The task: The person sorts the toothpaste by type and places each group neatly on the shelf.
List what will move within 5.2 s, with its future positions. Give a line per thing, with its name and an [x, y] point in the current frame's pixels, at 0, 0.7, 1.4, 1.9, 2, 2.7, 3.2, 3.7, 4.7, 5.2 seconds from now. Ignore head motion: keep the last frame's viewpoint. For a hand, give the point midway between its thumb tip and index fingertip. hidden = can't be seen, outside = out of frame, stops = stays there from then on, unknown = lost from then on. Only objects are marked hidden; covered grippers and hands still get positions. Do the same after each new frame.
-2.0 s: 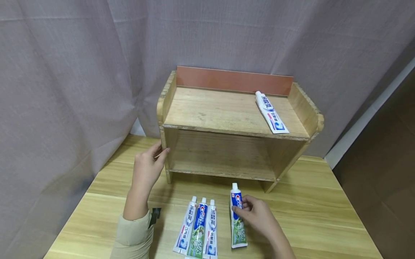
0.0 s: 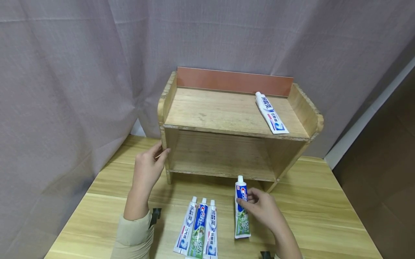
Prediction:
blue and green Crest toothpaste tube: [242, 209] [242, 206] [242, 202] [242, 200] [242, 199] [243, 193] [244, 191] [244, 189] [247, 179] [247, 176]
right hand: [246, 199] [247, 196] [247, 192] [247, 189] [247, 188] [248, 184] [249, 182] [250, 181] [253, 171] [254, 168]

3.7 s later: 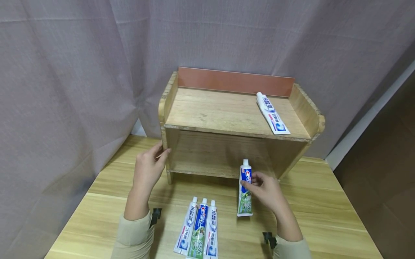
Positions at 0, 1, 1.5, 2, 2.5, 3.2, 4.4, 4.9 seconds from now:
blue and green Crest toothpaste tube: [245, 189] [247, 179] [248, 177] [248, 173] [248, 171] [249, 167] [249, 161] [249, 159]
right hand: [251, 181] [254, 171] [255, 168] [255, 166] [255, 164] [256, 159] [256, 152] [255, 151]

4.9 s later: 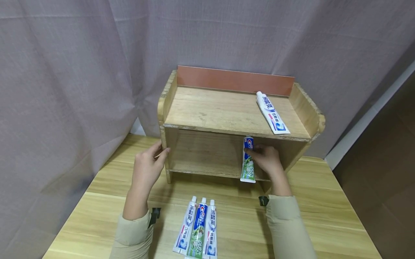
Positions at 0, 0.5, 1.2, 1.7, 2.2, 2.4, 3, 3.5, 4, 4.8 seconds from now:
right hand: [255, 151] [255, 149] [256, 148] [258, 146] [258, 147] [258, 147] [260, 153] [261, 157] [263, 161] [266, 166]

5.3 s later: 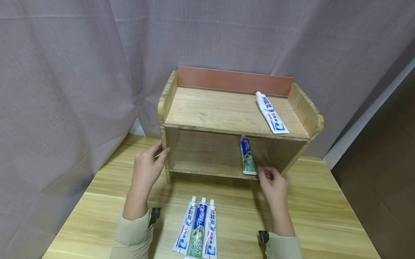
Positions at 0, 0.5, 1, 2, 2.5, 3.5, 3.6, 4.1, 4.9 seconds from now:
right hand: [267, 168] [268, 169] [266, 169] [246, 176] [243, 179] [226, 191] [224, 194] [220, 206] [222, 219]

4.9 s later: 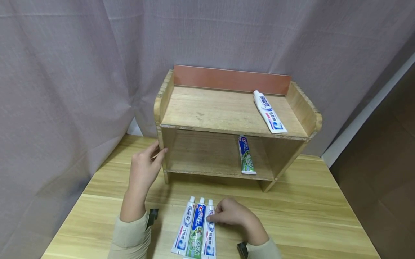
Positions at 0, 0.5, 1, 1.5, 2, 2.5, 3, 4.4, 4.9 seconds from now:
white toothpaste tube with blue lettering: [209, 230] [209, 230] [210, 230] [211, 230] [215, 228] [215, 223] [215, 219] [220, 207] [221, 202]
right hand: [221, 219] [220, 218] [219, 221] [220, 221] [222, 219] [221, 215] [220, 211] [226, 200] [227, 195]

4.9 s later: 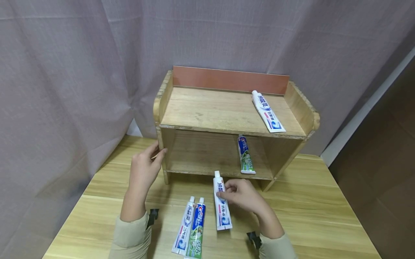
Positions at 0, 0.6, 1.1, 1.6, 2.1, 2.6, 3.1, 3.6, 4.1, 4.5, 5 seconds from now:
white toothpaste tube with blue lettering: [221, 201] [222, 196] [223, 193] [222, 192] [223, 191] [223, 189] [224, 187] [224, 184] [224, 180] [224, 175] [225, 171]
right hand: [227, 194] [228, 188] [228, 186] [228, 185] [228, 184] [229, 183] [229, 181] [230, 177] [230, 173] [230, 170] [231, 166]

